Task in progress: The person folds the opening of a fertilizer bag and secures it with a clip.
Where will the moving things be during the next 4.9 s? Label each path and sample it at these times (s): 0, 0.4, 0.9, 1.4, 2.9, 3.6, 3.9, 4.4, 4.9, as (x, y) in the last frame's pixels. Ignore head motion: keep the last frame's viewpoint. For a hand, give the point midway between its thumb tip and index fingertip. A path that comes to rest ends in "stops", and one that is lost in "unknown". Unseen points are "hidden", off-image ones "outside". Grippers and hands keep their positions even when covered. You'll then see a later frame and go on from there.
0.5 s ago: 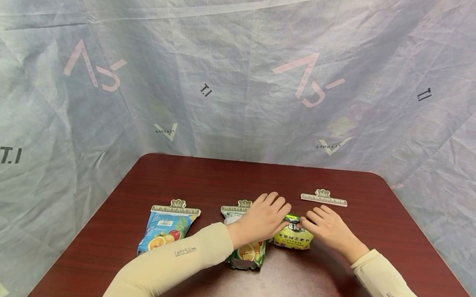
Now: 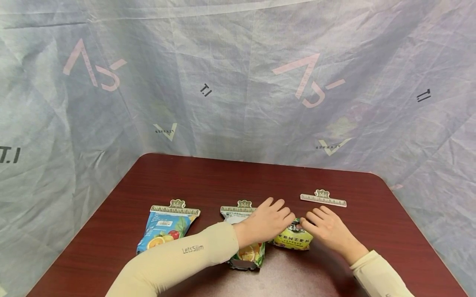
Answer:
left hand: (290, 219) (285, 221) (280, 223) stops
right hand: (302, 224) (301, 225) (301, 225) (301, 224) (306, 220) (320, 200) (322, 194) (321, 192) (316, 193)

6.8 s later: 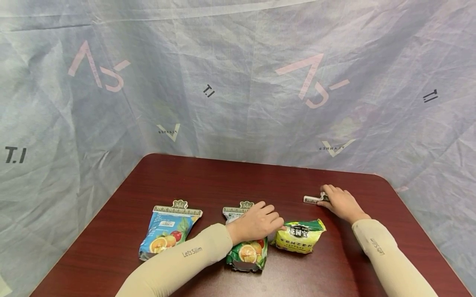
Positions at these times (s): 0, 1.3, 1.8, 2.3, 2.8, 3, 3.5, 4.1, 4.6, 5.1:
white piano-key bag clip: (326, 200) (327, 203) (327, 203) (326, 203) (322, 200) (320, 200) (316, 202) (318, 207) (319, 215) (317, 224)
right hand: (321, 198) (323, 203) (326, 204) (325, 203) (321, 201) (320, 202) (317, 203) (321, 212) (322, 222) (322, 230)

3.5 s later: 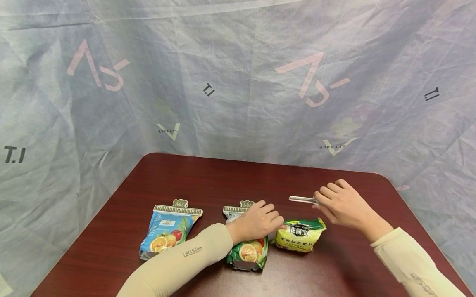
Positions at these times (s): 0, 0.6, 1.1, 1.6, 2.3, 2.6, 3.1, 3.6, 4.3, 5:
white piano-key bag clip: (317, 201) (318, 207) (319, 215) (317, 223) (313, 227) (310, 228) (304, 227) stops
right hand: (317, 203) (322, 211) (322, 221) (322, 229) (316, 232) (312, 232) (305, 232) (301, 230) (301, 230) (303, 226)

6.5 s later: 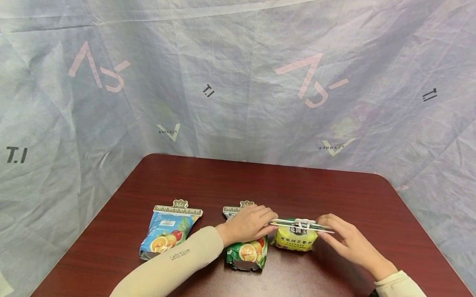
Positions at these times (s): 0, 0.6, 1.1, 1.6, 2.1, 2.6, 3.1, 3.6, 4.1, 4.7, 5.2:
yellow fertilizer bag: (295, 237) (296, 236) (295, 236) (295, 236) (298, 240) (301, 244) stops
left hand: (278, 225) (279, 223) (277, 223) (275, 220) (278, 218) (282, 220) (284, 221) (281, 214) stops
right hand: (318, 231) (318, 230) (319, 227) (319, 225) (320, 225) (323, 226) (323, 229) (321, 228) (326, 223) (329, 221) unknown

